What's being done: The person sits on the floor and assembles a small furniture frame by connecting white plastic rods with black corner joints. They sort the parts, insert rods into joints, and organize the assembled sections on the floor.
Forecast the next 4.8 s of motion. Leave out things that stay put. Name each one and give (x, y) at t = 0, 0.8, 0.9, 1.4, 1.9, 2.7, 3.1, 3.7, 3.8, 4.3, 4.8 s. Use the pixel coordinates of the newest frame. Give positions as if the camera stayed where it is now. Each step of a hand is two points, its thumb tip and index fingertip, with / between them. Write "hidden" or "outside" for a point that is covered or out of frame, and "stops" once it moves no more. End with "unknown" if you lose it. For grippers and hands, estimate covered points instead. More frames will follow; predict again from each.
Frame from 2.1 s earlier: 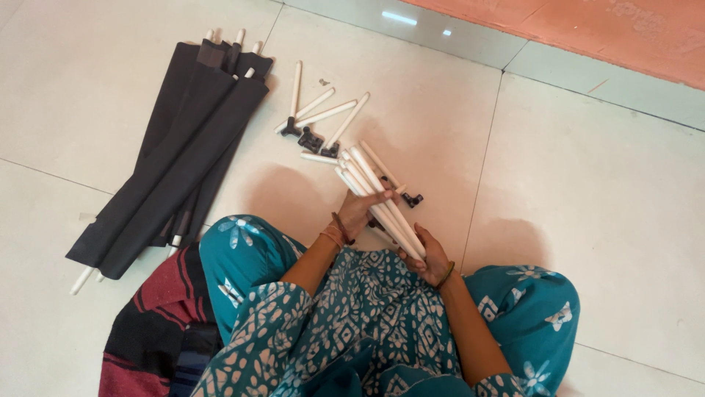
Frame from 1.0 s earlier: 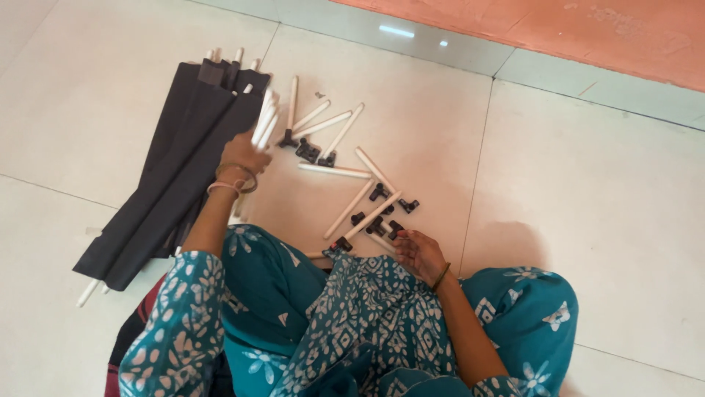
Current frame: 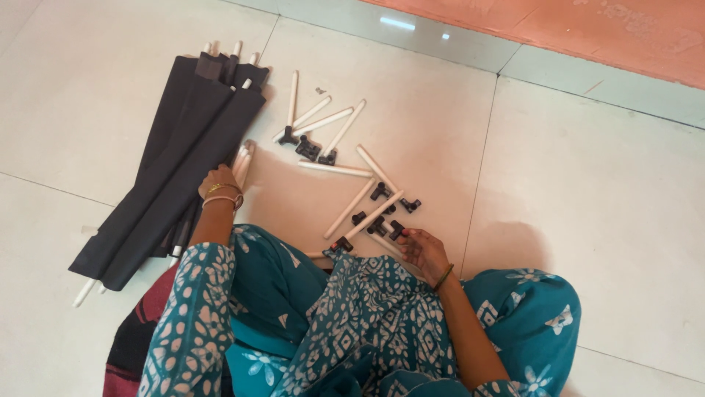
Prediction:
bundle of short white rods: hidden hidden hidden hidden hidden (372, 192) (384, 206) (381, 205) (376, 189) stops
white rod with black joint: (370, 218) (370, 218) (370, 218) (370, 218) (370, 218) (370, 218) (384, 220) (383, 215) (378, 191) (383, 193) (387, 202)
short white rod: (336, 169) (335, 167) (337, 169) (336, 172) (352, 183) hidden hidden hidden hidden hidden hidden
left hand: (232, 181)/(222, 171) (313, 179)/(314, 162) (318, 184)/(321, 167) (316, 187)/(321, 169) (343, 197)/(339, 183) (366, 211)/(359, 203) (372, 224)/(366, 214) (370, 219)/(367, 214) (375, 207)/(368, 203) (386, 210)/(377, 205) (389, 214)/(387, 201)
right hand: (414, 231)/(404, 233) (415, 229)/(406, 231) (415, 229)/(406, 231) (417, 228)/(410, 228) (419, 226)/(412, 227) (418, 226)/(412, 227) (421, 224)/(416, 229) (418, 225)/(418, 226) (415, 226)/(414, 227) (401, 235)/(392, 227) (396, 239)/(391, 227)

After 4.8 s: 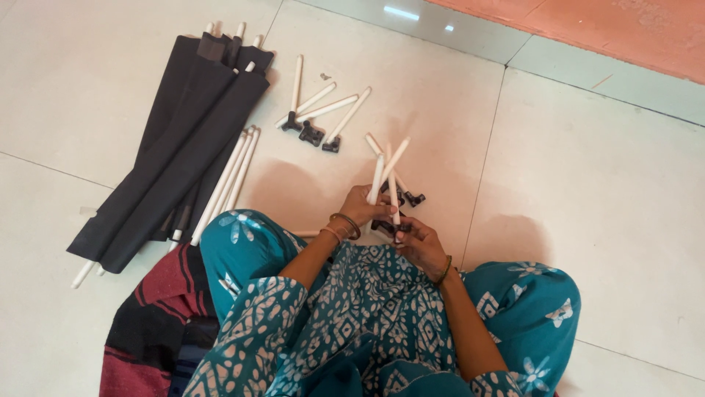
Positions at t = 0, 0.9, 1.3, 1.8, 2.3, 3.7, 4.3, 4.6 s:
bundle of short white rods: (378, 182) (358, 169) (357, 171) (359, 175) (389, 184) (431, 228) (439, 225) (461, 220)
white rod with black joint: (393, 194) (444, 184) stops
left hand: (394, 207)/(392, 193) (362, 168)/(367, 174) (363, 169)/(367, 174) (367, 170)/(368, 179) (388, 196)/(393, 199) (423, 249)/(419, 211) (410, 213)/(413, 223) (405, 218)/(400, 208)
right hand: (399, 231)/(394, 219) (420, 229)/(427, 217) (398, 254)/(407, 233) (398, 240)/(404, 233) (425, 216)/(418, 215) (427, 220)/(421, 212) (418, 225)/(420, 218) (451, 213)/(446, 216)

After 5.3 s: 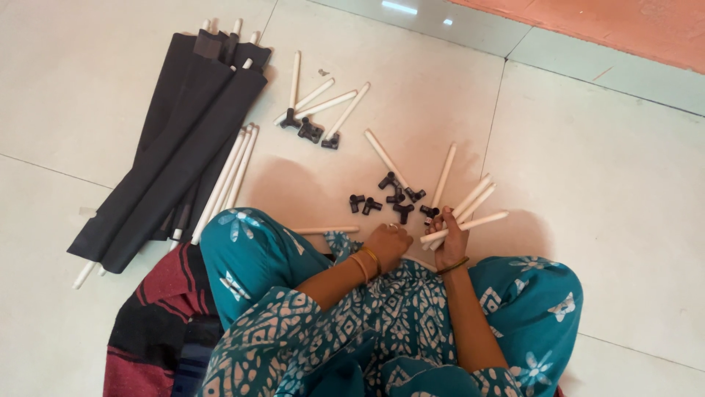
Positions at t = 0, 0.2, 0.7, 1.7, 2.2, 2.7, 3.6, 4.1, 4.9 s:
bundle of short white rods: (463, 216) (465, 216) (437, 213) (443, 215) (425, 219) (413, 223) (427, 219) stops
short white rod: (325, 229) (325, 229) (325, 229) (328, 224) (375, 194) (397, 212) hidden hidden hidden
left hand: (397, 254)/(403, 246) (393, 222)/(397, 215) (409, 235)/(401, 220) (328, 221)/(327, 215) (377, 193)/(373, 188) (394, 213)/(397, 201) (342, 176)/(343, 160) (344, 165)/(338, 146) (345, 175)/(342, 151)
right hand: (446, 208)/(442, 212) (449, 209)/(447, 212) (423, 211)/(417, 209) (425, 214)/(426, 208) (412, 218)/(411, 213) (401, 223)/(396, 220) (408, 222)/(408, 222) stops

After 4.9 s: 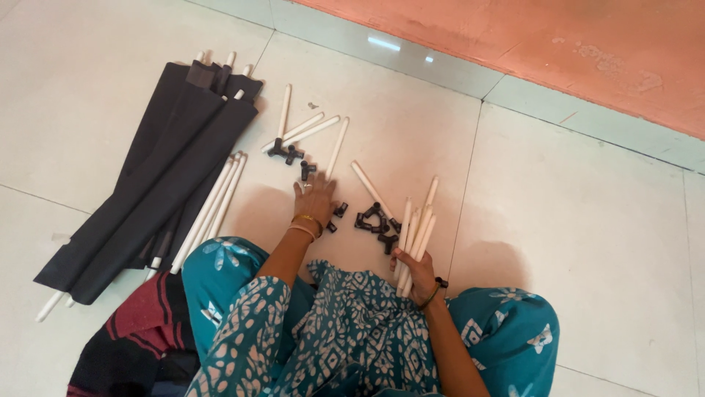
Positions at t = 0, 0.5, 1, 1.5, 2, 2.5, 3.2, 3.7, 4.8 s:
white rod with black joint: (284, 116) (284, 116) (284, 116) (284, 116) (288, 123) (301, 135) (338, 194) (333, 197) (330, 200)
short white rod: (337, 148) (343, 173) (407, 206) hidden hidden hidden hidden hidden hidden
pair of short white rods: (304, 131) (304, 131) (304, 131) (304, 131) (304, 131) (320, 138) (347, 191) (346, 193) (350, 203)
left hand: (336, 201)/(334, 178) (330, 202)/(323, 195) (387, 239)/(382, 231) (373, 220)/(371, 215) (300, 171)/(286, 139) (307, 181)/(310, 162) (335, 216)/(330, 211) (337, 212)/(331, 209) (349, 224)/(333, 212)

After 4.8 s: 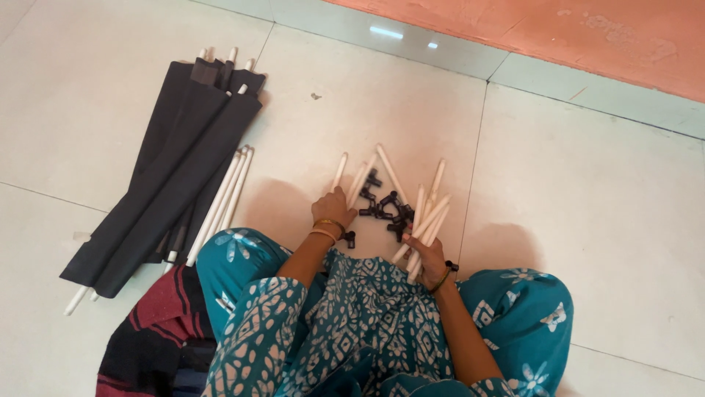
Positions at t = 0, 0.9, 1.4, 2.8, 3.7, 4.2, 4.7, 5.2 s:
bundle of short white rods: (422, 234) (415, 235) (422, 233) (404, 242) (268, 181) (246, 196) (242, 199) (239, 199)
pair of short white rods: (355, 190) (401, 236) (405, 231) hidden hidden hidden hidden hidden
left hand: (356, 211)/(339, 200) (400, 244)/(401, 251) (409, 244)/(388, 258) (421, 258)/(415, 234) (283, 178)/(277, 163) (251, 199)/(248, 184) (253, 177)/(241, 169) (267, 172)/(246, 146)
right hand: (405, 235)/(408, 227) (407, 232)/(403, 232) (410, 235)/(407, 231) (390, 253)/(393, 246) (385, 248)/(389, 235) (386, 248)/(388, 237) (387, 247)/(388, 236) (392, 243)/(394, 234)

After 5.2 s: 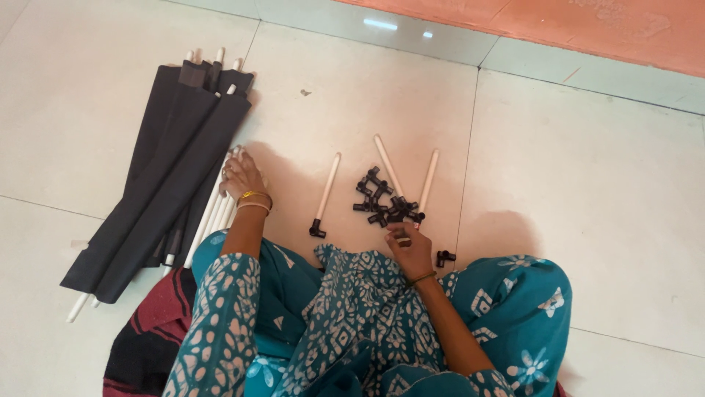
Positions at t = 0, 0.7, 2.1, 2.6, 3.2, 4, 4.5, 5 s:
white rod with black joint: (389, 169) (389, 169) (414, 170) (370, 180) (363, 195) (329, 180) (341, 184) (339, 189)
white rod with black joint: (327, 192) (329, 189) (365, 193) (373, 198) (373, 198) (373, 198) (380, 202) (401, 199)
pile of black corner joints: (380, 200) (380, 200) (402, 227) (414, 218) (434, 210) (435, 209) (435, 215) (435, 215)
left hand: (262, 172)/(240, 147) (348, 207)/(339, 186) (356, 216)/(362, 190) (372, 205)/(367, 178) (356, 211)/(352, 204) (328, 202)/(324, 182) (334, 215)/(336, 185) (321, 197)/(327, 177)
right hand: (389, 237)/(390, 228) (414, 226)/(421, 200) (415, 220)/(420, 213) (386, 243)/(378, 225) (413, 229)/(410, 215) (418, 229)/(418, 211) (377, 248)/(372, 228) (396, 237)/(395, 218)

